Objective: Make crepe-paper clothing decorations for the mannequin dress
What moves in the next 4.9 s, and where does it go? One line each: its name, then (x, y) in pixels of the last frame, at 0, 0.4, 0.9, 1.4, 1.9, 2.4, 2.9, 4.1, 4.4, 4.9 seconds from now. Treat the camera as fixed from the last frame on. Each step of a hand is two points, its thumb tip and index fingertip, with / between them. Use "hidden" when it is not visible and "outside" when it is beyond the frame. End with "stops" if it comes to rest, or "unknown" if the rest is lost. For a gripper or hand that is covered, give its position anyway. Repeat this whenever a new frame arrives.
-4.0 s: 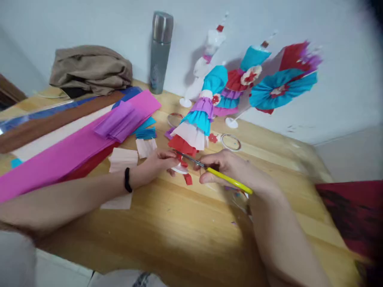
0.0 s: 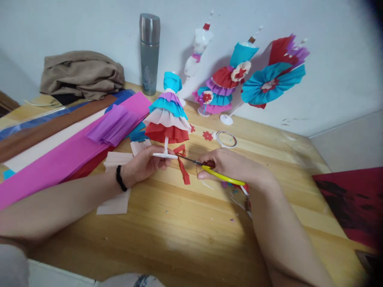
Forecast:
mini mannequin in tiered crepe-paper dress with white waistband: (169, 111) (176, 110) (179, 113) (180, 113) (181, 114) (181, 113) (181, 114) (178, 112) (172, 107) (185, 107)
scissors with yellow and red handles: (211, 169) (228, 168) (219, 165) (218, 164) (218, 163) (220, 167) (221, 166) (213, 167) (215, 175) (224, 164)
left hand: (168, 150)/(172, 156) (166, 153)/(171, 160) (165, 154)/(170, 163) (166, 156)/(171, 164) (166, 157)/(171, 165) (166, 156)/(172, 166) (165, 156)/(171, 165) (165, 156)/(170, 164) (168, 154)/(173, 160) (170, 152)/(167, 157)
right hand: (190, 176)/(212, 174) (211, 181)/(222, 176) (202, 174)/(208, 172) (202, 174)/(213, 173) (201, 175)/(210, 173) (204, 180)/(206, 175) (204, 177)/(212, 175) (195, 173)/(207, 174) (202, 177)/(211, 177) (210, 164)/(220, 169)

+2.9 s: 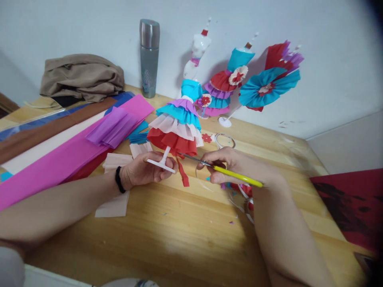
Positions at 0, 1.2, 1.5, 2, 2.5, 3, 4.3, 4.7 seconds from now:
mini mannequin in tiered crepe-paper dress with white waistband: (180, 116) (178, 114) (172, 110) (184, 109) (220, 137) (205, 122) (167, 102) (173, 106)
scissors with yellow and red handles: (220, 168) (213, 169) (214, 177) (223, 166) (270, 143) (267, 127) (183, 200) (182, 200)
left hand: (165, 158)/(170, 167) (164, 158)/(170, 166) (168, 156)/(172, 162) (169, 154)/(167, 159) (171, 161)/(174, 163) (166, 155)/(167, 162) (169, 156)/(169, 159) (173, 163)/(174, 165)
right hand: (203, 180)/(211, 178) (194, 175)/(206, 177) (201, 179)/(210, 180) (209, 167)/(219, 172) (270, 109)/(258, 124) (283, 103)/(249, 117) (189, 197)/(185, 197) (182, 159)/(181, 161)

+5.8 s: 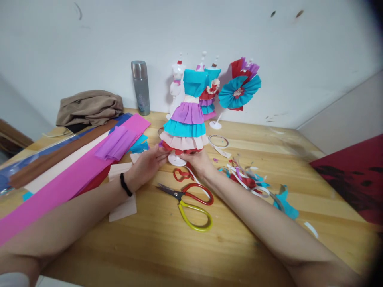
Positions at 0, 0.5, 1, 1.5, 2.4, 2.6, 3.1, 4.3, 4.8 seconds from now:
mini mannequin in tiered crepe-paper dress with white waistband: (187, 119) (181, 124) (178, 126) (173, 127) (186, 136) (175, 135) (172, 133) (174, 132) (177, 132)
left hand: (161, 144)/(169, 150) (157, 142)/(159, 148) (164, 143)/(164, 139) (162, 146)/(159, 147) (171, 158)/(168, 154) (171, 161)/(167, 153) (156, 154)/(157, 151) (161, 152)/(163, 146) (166, 158)/(166, 150)
right hand: (176, 154)/(179, 142) (175, 156)/(178, 145) (172, 158)/(177, 147) (185, 154)/(188, 153) (181, 155)/(181, 146) (182, 157)/(182, 146) (198, 139)/(187, 139) (190, 148)/(192, 150) (208, 179)/(199, 186)

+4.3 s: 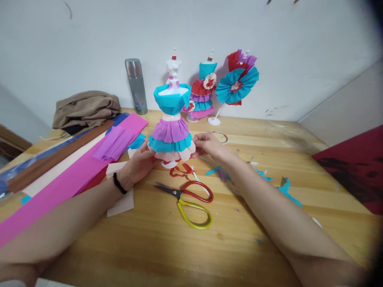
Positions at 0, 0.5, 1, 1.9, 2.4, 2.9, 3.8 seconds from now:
red crepe paper trimmings: (181, 171) (181, 171) (189, 165) (193, 164) (201, 173) hidden hidden
left hand: (157, 150)/(159, 144) (163, 156)/(163, 148) (161, 162)/(162, 150) (162, 154)/(161, 151) (163, 154)/(163, 150) (164, 156)/(165, 149) (154, 153)/(156, 156)
right hand: (187, 145)/(190, 147) (207, 176)/(198, 183) (207, 177)/(193, 175) (192, 169)/(195, 171) (204, 172)/(205, 176) unknown

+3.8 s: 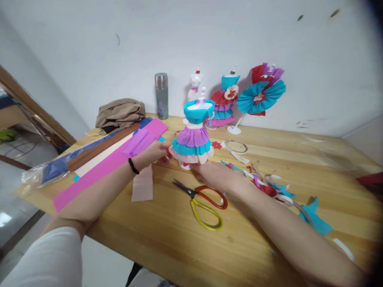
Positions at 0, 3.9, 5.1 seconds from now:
purple crepe paper piece: (139, 142) (194, 177) (197, 190)
left hand: (173, 153)/(175, 157) (187, 174)/(190, 167) (183, 176)/(185, 169)
right hand: (200, 175)/(196, 172) (210, 186)/(210, 180) (214, 191)/(207, 184)

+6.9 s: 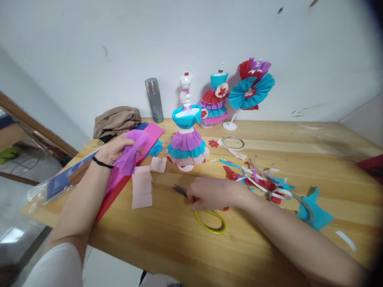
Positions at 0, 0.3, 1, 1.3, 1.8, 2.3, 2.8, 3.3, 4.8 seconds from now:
mini mannequin in tiered crepe-paper dress with white waistband: (187, 140) (187, 140) (187, 140) (187, 140) (187, 140) (186, 140) (180, 132) (179, 126) (178, 130)
purple crepe paper piece: (130, 152) (123, 146) (118, 146) stops
left hand: (141, 144)/(144, 140) (137, 138)/(133, 129) (145, 145)/(141, 146) (152, 141)/(148, 143) (186, 117)/(185, 98) (199, 97)/(198, 101) (185, 85)/(186, 93) (185, 85)/(186, 92) (163, 151)/(159, 150)
right hand: (195, 209)/(199, 211) (194, 205)/(193, 208) (192, 203)/(188, 206) stops

